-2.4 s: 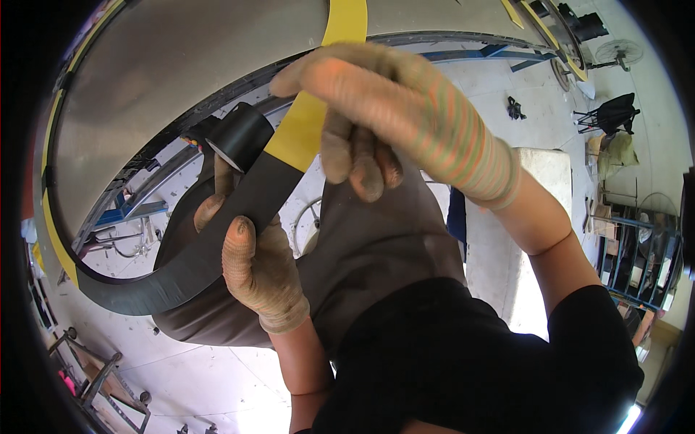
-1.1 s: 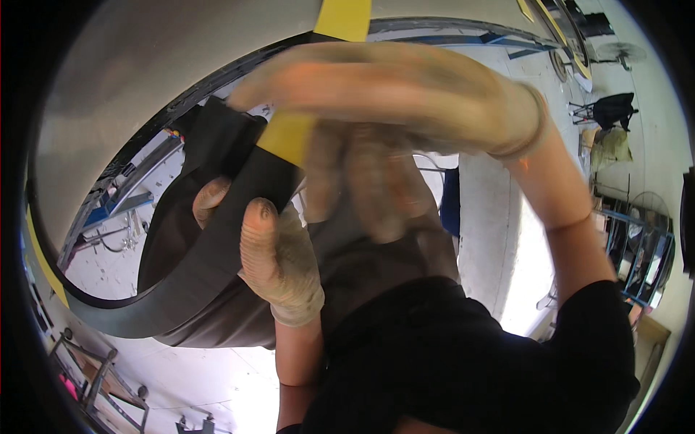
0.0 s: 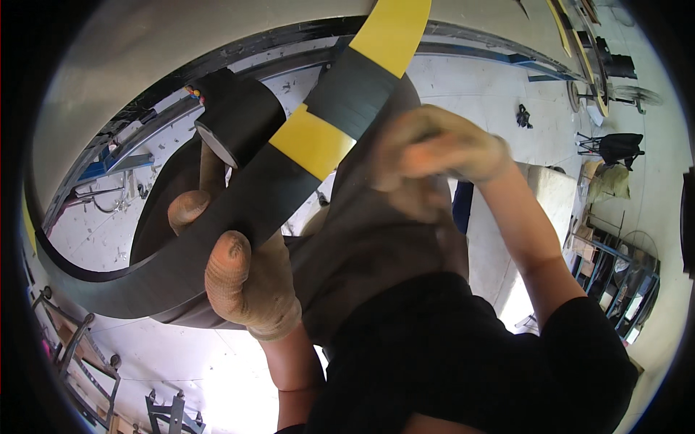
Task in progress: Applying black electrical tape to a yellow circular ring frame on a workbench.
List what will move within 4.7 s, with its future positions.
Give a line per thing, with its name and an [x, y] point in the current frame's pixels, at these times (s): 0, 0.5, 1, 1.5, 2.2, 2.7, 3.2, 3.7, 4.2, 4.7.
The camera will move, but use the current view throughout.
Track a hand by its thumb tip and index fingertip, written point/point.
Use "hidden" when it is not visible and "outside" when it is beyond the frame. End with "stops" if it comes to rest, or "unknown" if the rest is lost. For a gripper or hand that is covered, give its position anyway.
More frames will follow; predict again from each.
yellow ring frame partly wrapped in black tape: [277, 179] [197, 234] [281, 171] [288, 160] [321, 119] [210, 239] [322, 116] [337, 105] [382, 214] [229, 283]
roll of black tape: [241, 122] [227, 133] [255, 117] [244, 105] [235, 94] [265, 96] [237, 92] [273, 85] [331, 184] [322, 182]
left hand: [220, 246]/[197, 179] [209, 231]/[205, 175] [210, 258]/[192, 181] [249, 201]/[239, 143] [254, 202]/[248, 142] [231, 200]/[246, 144] [246, 216]/[235, 141] [292, 178]/[270, 132] [354, 276]/[307, 225] [303, 237]/[268, 189]
right hand: [404, 155]/[354, 166] [231, 125]/[226, 135] [309, 180]/[302, 161] [479, 65]/[378, 86] [287, 116]/[268, 99] [264, 79]/[201, 100] [283, 110]/[256, 96] [373, 37]/[312, 52] [420, 159]/[371, 155] [344, 156]/[256, 171]

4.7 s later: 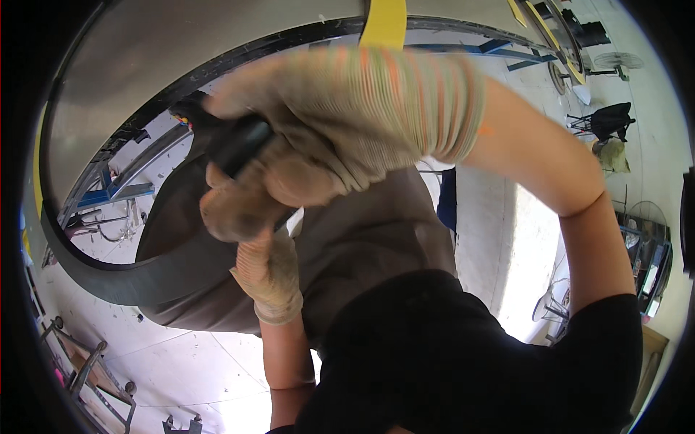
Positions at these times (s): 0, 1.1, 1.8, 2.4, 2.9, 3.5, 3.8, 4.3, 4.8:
yellow ring frame partly wrapped in black tape: [201, 258] [285, 187] [306, 174] [315, 153] [311, 162] [290, 174] [292, 184] [223, 222] [287, 164]
roll of black tape: [241, 144] [265, 102] [276, 125] [356, 186] [277, 114] [333, 169] [256, 143] [291, 147] [256, 120]
left hand: [259, 213]/[234, 180] [243, 212]/[221, 170] [273, 212]/[251, 176] [275, 193]/[249, 146] [268, 208]/[246, 167] [231, 232]/[210, 176] [247, 250]/[235, 189] [240, 210]/[227, 164] [254, 204]/[225, 170]
right hand: [237, 114]/[205, 148] [325, 125]/[240, 99] [388, 160]/[349, 147] [360, 210]/[357, 207] [407, 111]/[353, 117] [316, 200]/[314, 194] [354, 127]/[316, 125] [291, 155]/[288, 183] [329, 137]/[306, 117]

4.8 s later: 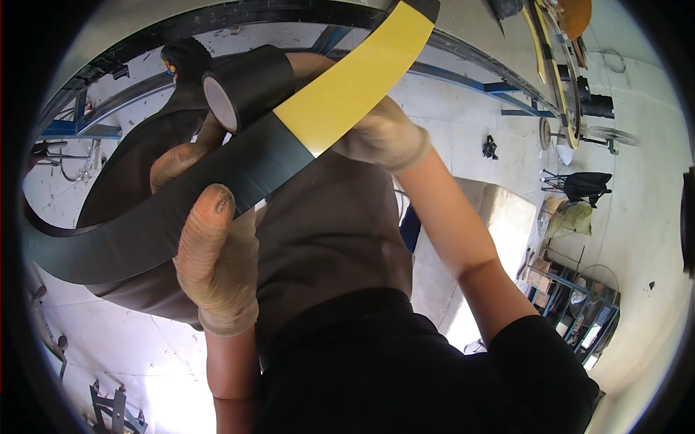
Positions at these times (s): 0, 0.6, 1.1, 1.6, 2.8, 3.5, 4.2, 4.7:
yellow ring frame partly wrapped in black tape: [271, 152] [237, 146] [240, 164] [167, 183] [186, 138] [218, 140] [237, 123] [237, 118]
roll of black tape: [249, 89] [305, 214] [220, 96] [272, 148] [245, 182] [196, 70] [203, 79] [213, 57]
left hand: [221, 191]/[196, 138] [152, 210]/[145, 141] [176, 219]/[179, 155] [198, 186]/[185, 130] [155, 173]/[166, 106] [166, 175]/[182, 118] [164, 167]/[182, 115] [192, 144]/[212, 100]
right hand: [322, 132]/[304, 102] [318, 253]/[304, 257] [350, 120]/[297, 119] [329, 183]/[317, 211] [222, 127]/[220, 155] [436, 90]/[371, 99] [236, 110]/[226, 82] [360, 41]/[296, 52]

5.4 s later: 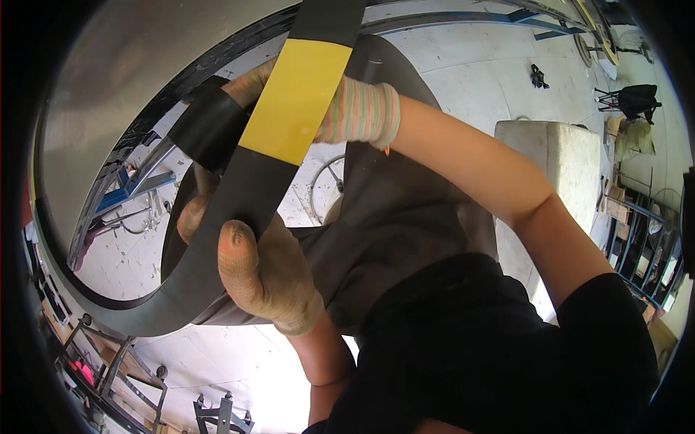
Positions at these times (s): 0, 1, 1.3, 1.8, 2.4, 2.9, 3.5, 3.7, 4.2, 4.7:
yellow ring frame partly wrapped in black tape: [263, 174] [274, 155] [268, 156] [276, 135] [297, 119] [376, 206] [240, 257] [254, 228] [309, 189] [315, 186]
roll of black tape: [207, 128] [229, 120] [215, 114] [378, 153] [236, 88] [314, 167] [245, 176] [244, 175] [359, 168] [266, 137]
left hand: [223, 235]/[210, 182] [231, 224]/[212, 176] [222, 216]/[217, 158] [248, 197]/[220, 143] [271, 174]/[249, 136] [350, 259]/[309, 217] [272, 235]/[291, 174] [273, 244]/[264, 161] [266, 240]/[231, 187] [281, 232]/[260, 178]
right hand: [263, 140]/[232, 107] [305, 141]/[290, 132] [410, 99]/[379, 143] [376, 182]/[384, 191] [389, 6]/[392, 61] [393, 102]/[345, 104] [248, 122]/[252, 183] [267, 163]/[285, 170] [349, 201]/[342, 195] [487, 86]/[390, 112]

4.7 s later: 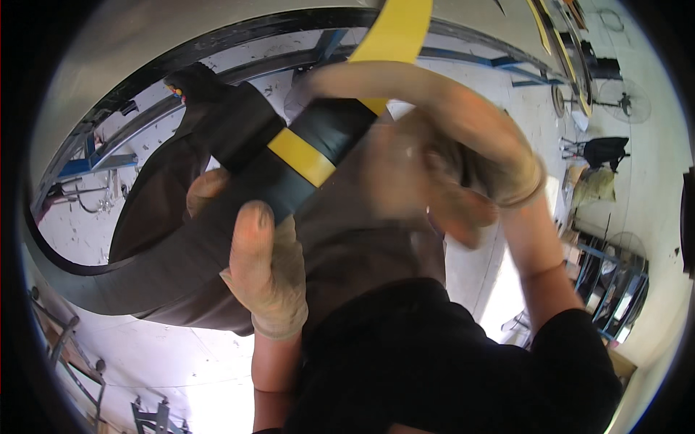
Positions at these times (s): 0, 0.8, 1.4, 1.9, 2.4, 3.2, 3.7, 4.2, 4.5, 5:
yellow ring frame partly wrapped in black tape: [277, 184] [283, 171] [260, 152] [282, 166] [220, 207] [270, 170] [209, 172] [223, 186] [211, 179] [231, 166]
roll of black tape: [241, 128] [247, 107] [330, 186] [239, 122] [236, 143] [227, 120] [279, 292] [184, 141] [183, 130] [294, 197]
left hand: [238, 223]/[225, 169] [231, 216]/[215, 161] [218, 213]/[197, 147] [206, 253]/[205, 181] [279, 190]/[255, 126] [200, 247]/[196, 174] [162, 257]/[146, 180] [151, 260]/[151, 192] [147, 241]/[157, 181] [162, 241]/[156, 188]
right hand: [457, 111]/[362, 124] [337, 137]/[305, 116] [372, 225]/[341, 232] [308, 138]/[272, 119] [270, 136]/[203, 111] [384, 139]/[328, 166] [272, 252]/[266, 246] [267, 161]/[241, 145] [278, 53]/[230, 112] [288, 223]/[306, 218]

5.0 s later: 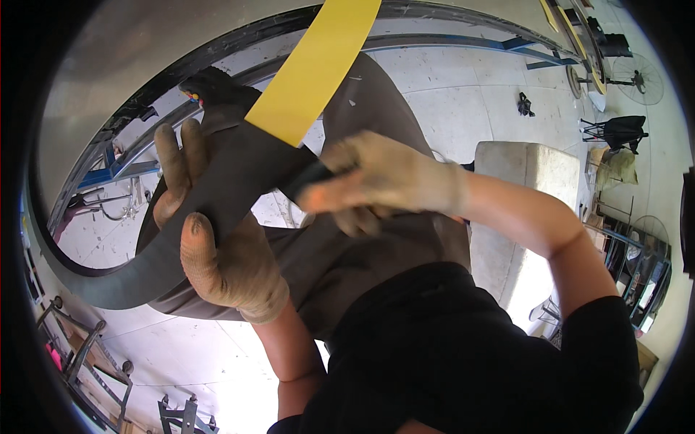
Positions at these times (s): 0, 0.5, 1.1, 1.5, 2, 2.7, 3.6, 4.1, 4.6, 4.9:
yellow ring frame partly wrapped in black tape: [252, 157] [261, 158] [265, 145] [271, 135] [208, 187] [228, 171] [230, 147] [247, 134] [198, 184] [162, 245]
roll of black tape: [315, 184] [224, 106] [332, 170] [240, 88] [179, 131] [220, 130] [286, 156] [219, 86] [179, 122] [176, 120]
left hand: [189, 230]/[181, 182] [204, 212]/[205, 157] [223, 196]/[189, 155] [219, 211]/[198, 145] [159, 257]/[148, 200] [177, 251]/[158, 201] [209, 194]/[199, 136] [208, 203]/[186, 146] [179, 244]/[161, 173] [173, 241]/[161, 177]
right hand: [310, 208]/[329, 205] [396, 138]/[344, 133] [332, 191]/[343, 196] [314, 96]/[289, 73] [268, 95]/[239, 131] [266, 162]/[263, 148] [311, 168]/[269, 144] [301, 82]/[256, 70] [213, 112]/[194, 100] [177, 122]/[179, 136]

